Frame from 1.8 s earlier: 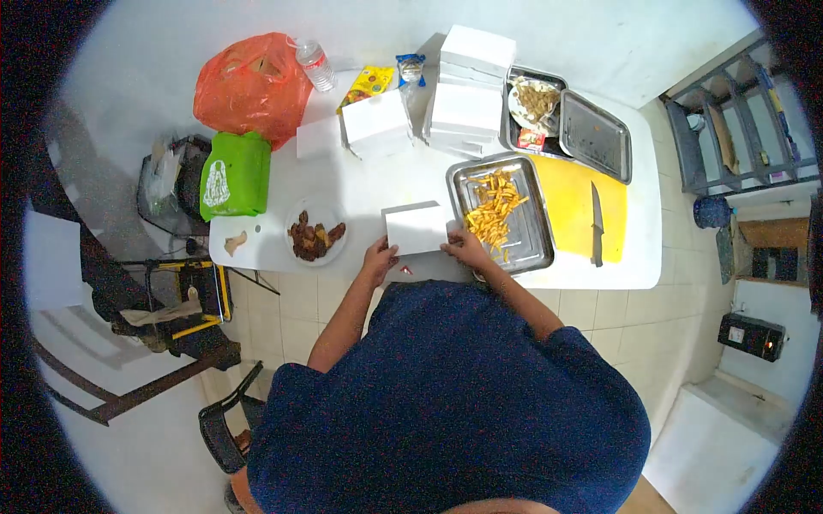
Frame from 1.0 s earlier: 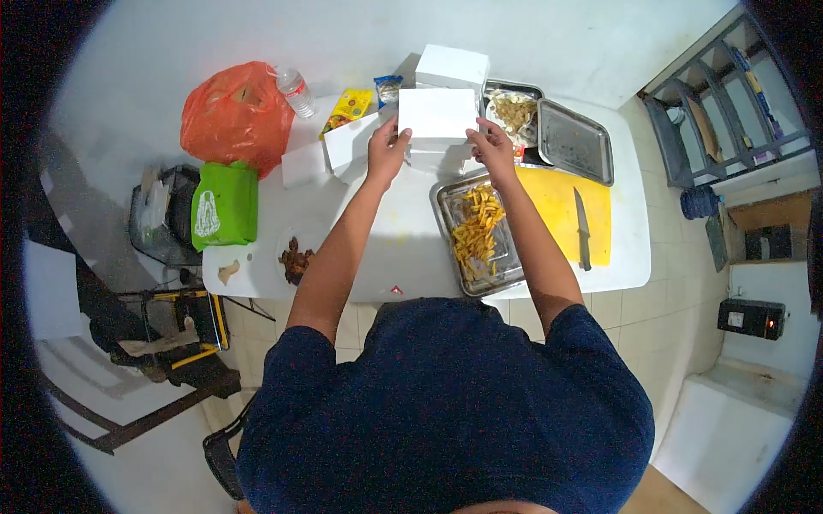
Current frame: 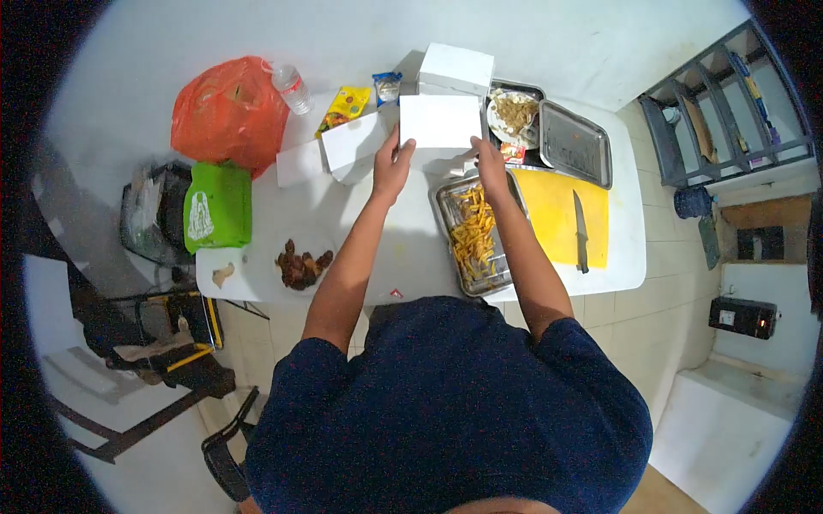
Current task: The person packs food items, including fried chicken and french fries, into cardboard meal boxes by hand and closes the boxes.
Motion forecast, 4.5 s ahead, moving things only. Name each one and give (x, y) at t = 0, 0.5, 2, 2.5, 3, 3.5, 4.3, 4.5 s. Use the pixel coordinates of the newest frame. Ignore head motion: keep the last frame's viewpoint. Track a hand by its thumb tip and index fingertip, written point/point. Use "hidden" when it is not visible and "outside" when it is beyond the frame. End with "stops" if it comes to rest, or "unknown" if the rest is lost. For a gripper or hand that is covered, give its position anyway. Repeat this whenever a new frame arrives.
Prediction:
white cardboard meal box: (440, 122) (342, 185) (296, 163) stops
white cardboard meal box: (440, 153) (302, 245) (246, 199) (260, 219) (326, 237) (392, 248) (407, 245) (413, 244)
left hand: (413, 142)/(402, 121) (326, 224)/(300, 199) (273, 201)/(274, 194) (291, 227)/(282, 211) (353, 259)/(336, 215) (392, 264)/(371, 233) (397, 270)/(397, 221) (398, 271)/(397, 220)
right hand: (476, 141)/(478, 136) (377, 196)/(377, 189) (305, 182)/(320, 171) (335, 211)/(336, 205) (397, 232)/(403, 221) (424, 251)/(433, 230) (420, 275)/(423, 267) (418, 259)/(414, 256)

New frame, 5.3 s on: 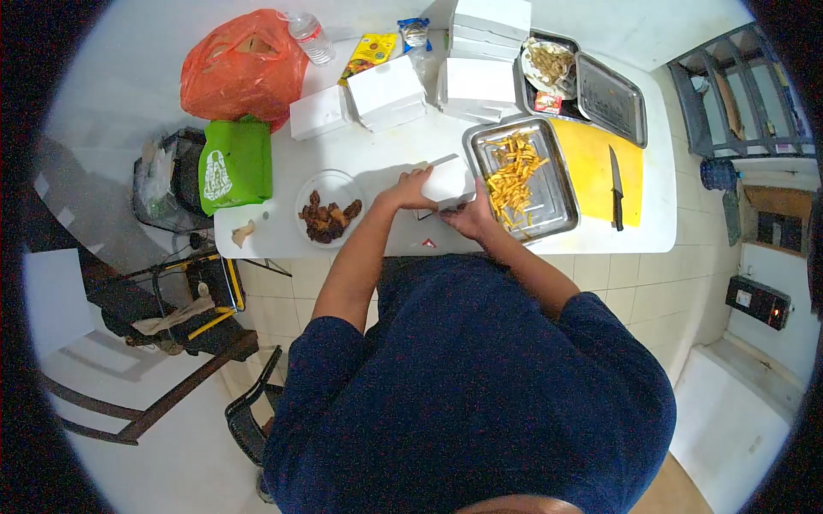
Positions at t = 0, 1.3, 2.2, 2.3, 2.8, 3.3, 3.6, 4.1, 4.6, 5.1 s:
white cardboard meal box: (447, 184) (435, 172) (435, 171) (437, 170) (443, 176) stops
small bunch of french fries: hidden hidden hidden hidden hidden hidden (493, 183) (504, 177) (466, 195) (449, 187)
left hand: (434, 211)/(427, 167) (407, 134)/(388, 133) (430, 217)/(405, 195) (432, 219)/(409, 195) (429, 222)/(419, 197) (433, 224)/(420, 207) (433, 225)/(420, 209) (432, 225)/(419, 208) (432, 224)/(419, 209) (430, 224)/(411, 205)
right hand: (481, 176)/(450, 181) (456, 202)/(450, 209) (459, 218)/(463, 215) (465, 217)/(469, 213) (500, 191)/(499, 180) (491, 178)/(488, 177) (491, 182)/(489, 181) (501, 173)/(504, 169) (472, 191)/(473, 190) (479, 168)/(488, 154)

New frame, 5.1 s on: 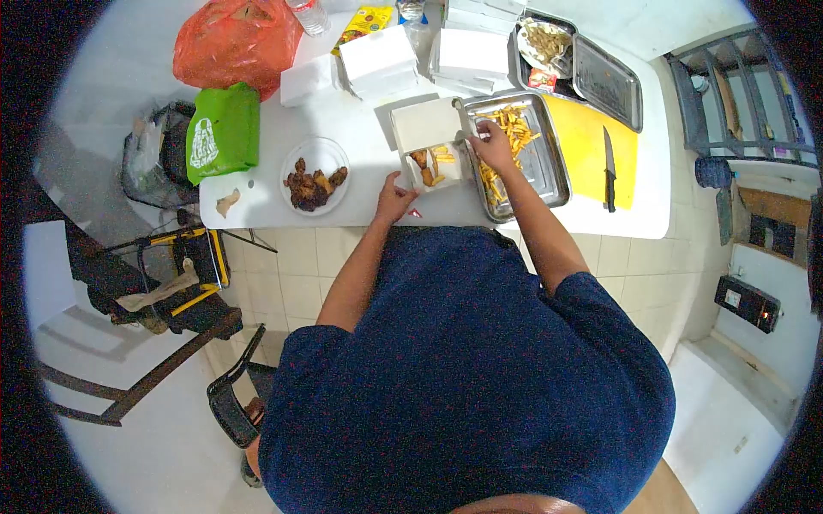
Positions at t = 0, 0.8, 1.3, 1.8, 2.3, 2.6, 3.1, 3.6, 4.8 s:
white cardboard meal box: (431, 145) (422, 148) (425, 165) (424, 166) (425, 166) (427, 164) (447, 107) (472, 43) (429, 138)
white cardboard meal box: (472, 54) (472, 54) (472, 54) (472, 54) (472, 54) (472, 54) (472, 54) (467, 73) (435, 169)
left hand: (417, 193)/(399, 175) (386, 150)/(386, 132) (387, 180)/(396, 160) (402, 190)/(395, 173) (402, 189)/(394, 178) (404, 183)/(399, 175) (419, 128)/(410, 116) (442, 57)/(429, 48) (409, 148)/(390, 131)
right hand: (469, 138)/(479, 125) (457, 136)/(452, 118) (466, 170)/(452, 148) (454, 180)/(457, 156) (456, 183)/(463, 162) (449, 184)/(454, 177) (481, 125)/(477, 128) (504, 57)/(515, 58) (471, 152)/(471, 133)

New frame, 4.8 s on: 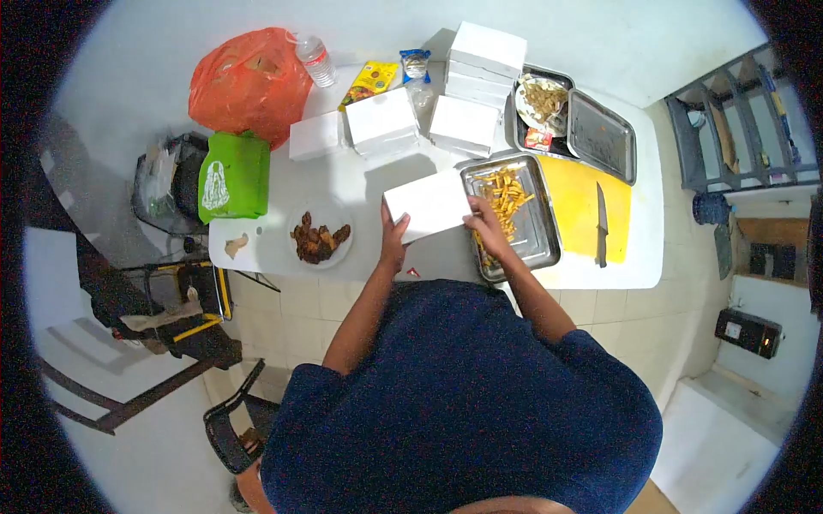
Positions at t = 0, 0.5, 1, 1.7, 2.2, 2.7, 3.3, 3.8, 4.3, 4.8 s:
white cardboard meal box: (427, 204) (355, 224) (315, 208) (305, 151) (315, 131) stops
white cardboard meal box: (432, 233) (372, 248) (334, 231) (318, 189) (323, 183) (335, 191) (415, 215) (428, 227) stops
left hand: (407, 217)/(390, 197) (324, 243)/(330, 232) (280, 226)/(298, 216) (283, 193)/(275, 181) (280, 189)/(278, 177) (301, 197)/(293, 179) (394, 243)/(373, 193) (406, 257)/(401, 210) (418, 258)/(408, 209) (412, 258)/(405, 209)
right hand: (466, 220)/(467, 201) (388, 222)/(385, 207) (336, 204)/(347, 208) (324, 155)/(332, 163) (335, 142)/(349, 140) (335, 186)/(351, 181) (429, 213)/(440, 210) (439, 242)/(452, 228) (427, 237)/(421, 241) (431, 230)/(422, 236)

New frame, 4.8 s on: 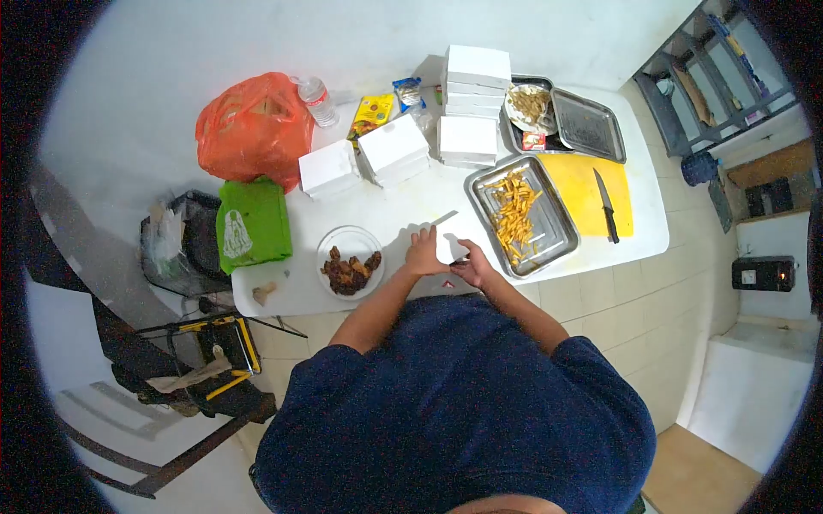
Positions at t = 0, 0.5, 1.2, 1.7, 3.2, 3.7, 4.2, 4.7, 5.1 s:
white cardboard meal box: (454, 238) (448, 238) (449, 239) (442, 238) (434, 228) (436, 226) (446, 231) (442, 229) (449, 232)
left hand: (447, 270)/(431, 225) (444, 265)/(430, 226) (446, 268)/(427, 230) (437, 247)/(431, 241) (413, 244)/(400, 230) (427, 262)/(413, 237) (437, 269)/(427, 251) stops
right hand: (460, 239)/(450, 248) (464, 226)/(452, 248) (465, 222)/(448, 234) (474, 217)/(448, 232) (445, 265)/(441, 269) (458, 259)/(462, 267) (488, 244)/(490, 243) (504, 245)/(504, 242) (516, 231)/(513, 225)

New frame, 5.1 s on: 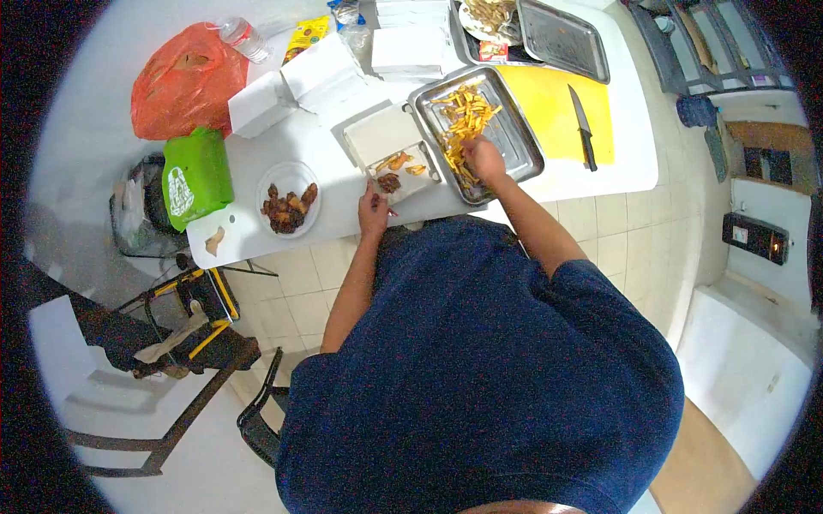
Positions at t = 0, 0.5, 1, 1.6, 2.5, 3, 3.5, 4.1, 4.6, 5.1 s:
white cardboard meal box: (392, 154) (392, 155) (393, 154) (395, 155) (387, 165) (385, 168) (396, 183) (399, 184) (398, 180) (396, 141)
small bunch of french fries: hidden (460, 143) (455, 139) (426, 169) (404, 178) (404, 178) hidden hidden hidden hidden
left hand: (383, 196)/(370, 180) (385, 198)/(371, 184) (385, 197)/(372, 183) (385, 199)/(373, 184) (369, 201)/(354, 191) (352, 170)/(342, 154) (368, 214)/(365, 185) (376, 212)/(374, 193) (384, 205)/(373, 193) (380, 167)/(362, 150)
right hand: (467, 151)/(465, 144) (466, 148)/(466, 147) (463, 143)/(462, 137) (424, 167)/(426, 162) (409, 142)/(414, 132) (415, 149)/(410, 140) (430, 173)/(415, 154) (433, 179)/(420, 161) (427, 182)/(426, 161) (428, 151)/(430, 134)

